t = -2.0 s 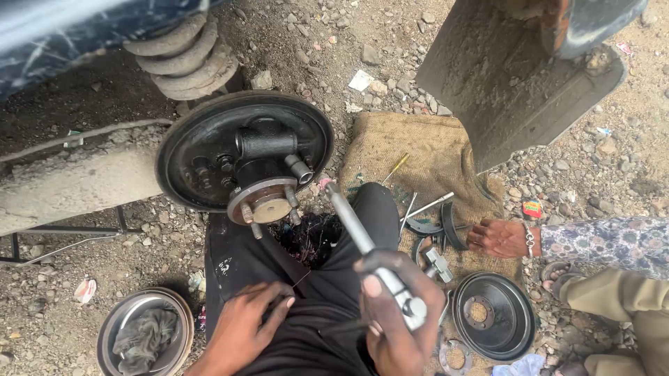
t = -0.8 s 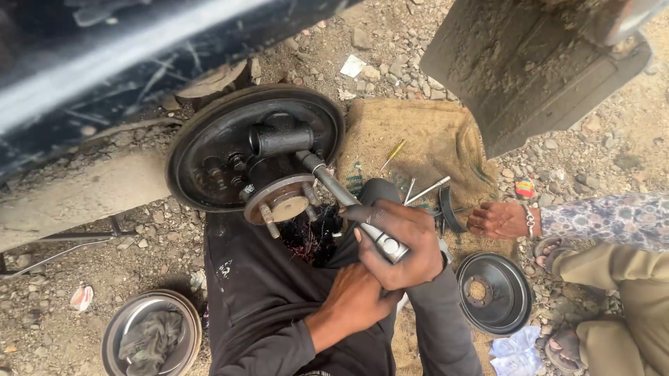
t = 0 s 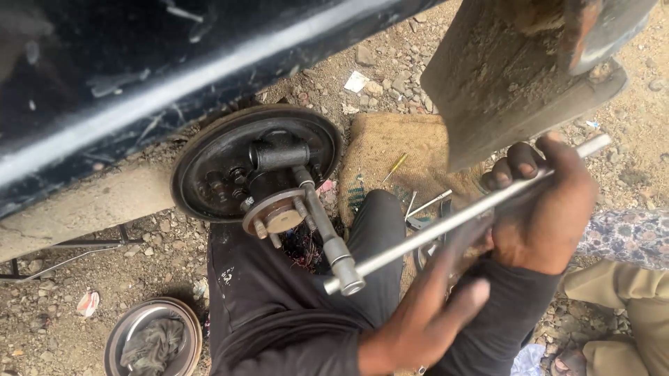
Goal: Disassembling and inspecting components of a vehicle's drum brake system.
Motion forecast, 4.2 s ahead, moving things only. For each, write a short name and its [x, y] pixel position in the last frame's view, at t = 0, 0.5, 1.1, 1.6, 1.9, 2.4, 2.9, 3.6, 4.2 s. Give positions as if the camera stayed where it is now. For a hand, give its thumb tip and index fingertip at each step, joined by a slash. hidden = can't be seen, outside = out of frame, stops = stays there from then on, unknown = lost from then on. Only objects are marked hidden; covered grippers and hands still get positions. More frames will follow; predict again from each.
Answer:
sliding T-handle wrench bar: [467, 214] [480, 199] [506, 197] [433, 217] [446, 200] [379, 220] [368, 251] [357, 260] [359, 268]
steel socket extension bar: [324, 226] [332, 195] [334, 212] [323, 192] [323, 201] [324, 209] [319, 209] [323, 214] [325, 217]
steel socket with bolt: [302, 175] [317, 159] [324, 180] [316, 164] [310, 163] [309, 179] [300, 166] [307, 169] [309, 164]
left hand: [484, 287]/[481, 228] [403, 257]/[401, 220] [426, 271]/[402, 267] [397, 287]/[377, 204] [323, 290]/[374, 237] [393, 283]/[396, 246] [295, 239]/[248, 209] [308, 213]/[311, 193] [363, 266]/[342, 197]
right hand: [553, 136]/[542, 141] [581, 133]/[569, 136] [629, 128]/[602, 142] [493, 183]/[469, 189] [457, 156]/[452, 182] [365, 179]/[397, 165] [317, 255]/[322, 226] [316, 254]/[325, 240] [356, 234]/[359, 246]

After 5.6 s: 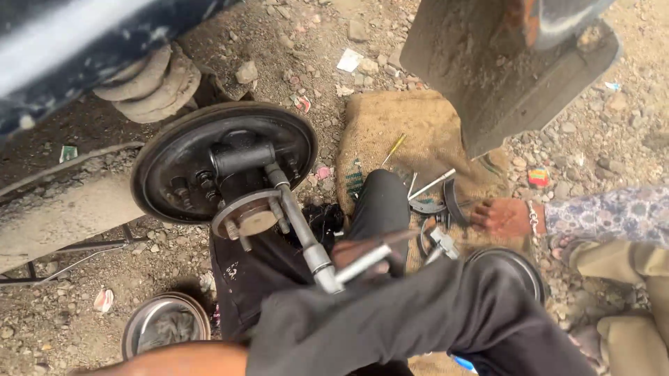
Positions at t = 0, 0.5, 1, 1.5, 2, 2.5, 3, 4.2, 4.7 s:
sliding T-handle wrench bar: [350, 270] [302, 298] [372, 252] [466, 189] [422, 215] [372, 245] [321, 275] [369, 257] [386, 244]
steel socket extension bar: [302, 230] [301, 226] [293, 182] [312, 219] [308, 218] [302, 218] [296, 217] [292, 230] [307, 219]
steel socket with bolt: [276, 174] [272, 163] [277, 148] [282, 164] [294, 190] [281, 177] [274, 169] [269, 176] [286, 168]
left hand: [405, 255]/[408, 245] [354, 374]/[370, 349] [392, 288]/[381, 244] [305, 304]/[314, 321] [350, 275]/[354, 242] [334, 310]/[337, 272] outside [240, 279]/[248, 267] [311, 221]/[334, 224]
right hand: [254, 375]/[272, 337] [207, 361]/[205, 342] [282, 375]/[276, 361] [479, 128]/[508, 146] [528, 224]/[593, 238] unknown

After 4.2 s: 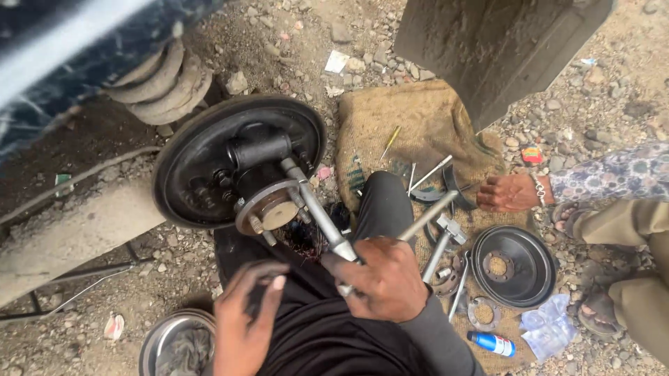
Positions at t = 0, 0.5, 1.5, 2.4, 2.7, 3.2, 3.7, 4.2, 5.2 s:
sliding T-handle wrench bar: [406, 236] [418, 223] hidden hidden hidden hidden hidden hidden hidden
steel socket extension bar: [324, 221] [336, 209] [329, 201] [333, 207] [328, 204] [335, 210] [357, 225] [336, 224] [334, 191]
steel socket with bolt: [294, 171] [304, 168] [289, 156] [298, 160] [299, 162] [303, 167] [305, 175] [308, 183] [310, 162]
left hand: [278, 280]/[283, 267] [342, 209]/[364, 210] [300, 223]/[320, 215] [268, 259]/[269, 257] [306, 261]/[304, 257] [307, 210]/[290, 208] [318, 223]/[336, 215] [308, 229]/[295, 222] [301, 211]/[308, 202]
right hand: [347, 284]/[329, 260] [364, 270]/[346, 255] [366, 215]/[343, 218] [334, 231]/[339, 200] [341, 240]/[331, 209] [337, 212]/[331, 187] [353, 253]/[350, 213] [338, 240]/[334, 196] [331, 209]/[319, 186]

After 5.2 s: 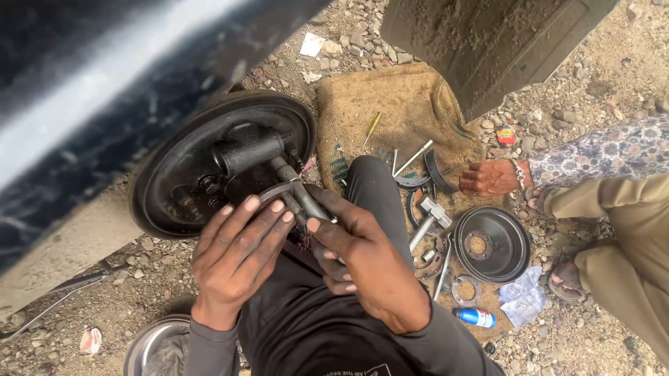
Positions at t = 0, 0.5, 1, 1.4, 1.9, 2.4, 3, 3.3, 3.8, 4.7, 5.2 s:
steel socket extension bar: [313, 205] [322, 252] [382, 259] [315, 228] [312, 209] [310, 197] [327, 182] [317, 202] [332, 210] [426, 244] hidden
steel socket with bolt: [283, 170] [266, 170] [249, 169] [249, 169] [261, 162] [274, 167] [279, 162] [284, 166] [288, 172] [305, 212] [370, 210]
left hand: [279, 225]/[286, 217] [267, 260]/[272, 239] [243, 233]/[247, 217] [257, 222]/[241, 196] [259, 243]/[240, 218] [315, 262]/[311, 249] [330, 233]/[339, 220] [328, 249]/[336, 234] [327, 220]/[334, 198] [294, 205]/[309, 199] [365, 201]/[371, 192]
right hand: [311, 225]/[295, 199] [314, 268]/[302, 228] [383, 290]/[384, 254] [329, 232]/[304, 223] [324, 207]/[294, 203] [324, 226]/[322, 192] [334, 206]/[325, 189] [331, 209]/[315, 206] [344, 226]/[335, 202] [421, 250]/[426, 239] [398, 239]/[392, 229]

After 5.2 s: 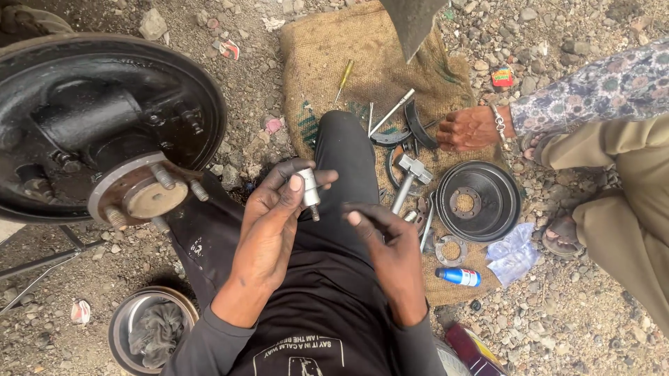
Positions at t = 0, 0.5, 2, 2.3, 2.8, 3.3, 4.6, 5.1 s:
steel socket with bolt: [308, 189] [295, 198] [229, 249] [255, 256] [259, 263] [263, 270] [254, 271] [254, 263]
black and red cotton waste rag: hidden hidden [288, 204] [280, 219] [282, 264] [307, 161] [278, 177] [278, 177]
left hand: [296, 180]/[312, 166] [288, 194]/[294, 175] [211, 216]/[231, 249] [241, 228]/[257, 265] [251, 267]/[242, 273] [255, 248]/[252, 266] [250, 228]/[265, 275] [253, 223]/[254, 274]
right hand: [352, 218]/[348, 207] [306, 235]/[317, 213] [278, 199]/[270, 183] [326, 267]/[304, 229] [282, 248]/[277, 226] [312, 166]/[322, 145] [277, 268]/[281, 259] [315, 264]/[311, 260]

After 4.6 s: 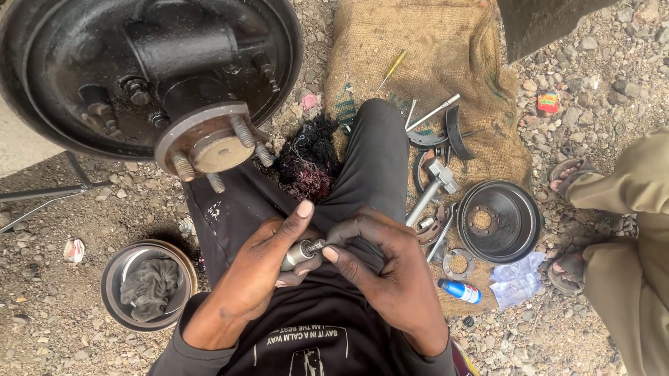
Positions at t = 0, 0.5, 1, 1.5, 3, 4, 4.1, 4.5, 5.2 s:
steel socket with bolt: [300, 253] [300, 244] [304, 242] [312, 230] [327, 207] [282, 247] [234, 251] [189, 184] [162, 177]
steel hammer: [436, 185] [436, 185] [436, 185] [436, 185] [436, 185] [436, 185] [436, 185] [444, 189] [425, 225]
left hand: [301, 207]/[307, 258] [305, 202]/[294, 254] [308, 200]/[302, 253] [311, 195]/[303, 249] [320, 194]/[315, 235] [310, 248]/[304, 215] [268, 243]/[243, 217] [198, 187]/[180, 149] [176, 179]/[157, 160]
right hand: [327, 254]/[331, 246] [371, 259]/[366, 253] [330, 253]/[331, 216] [334, 232]/[337, 216] [348, 210]/[345, 196] [384, 188]/[390, 182] [416, 171]/[418, 170] [421, 198]/[437, 207] [416, 247]/[403, 254]

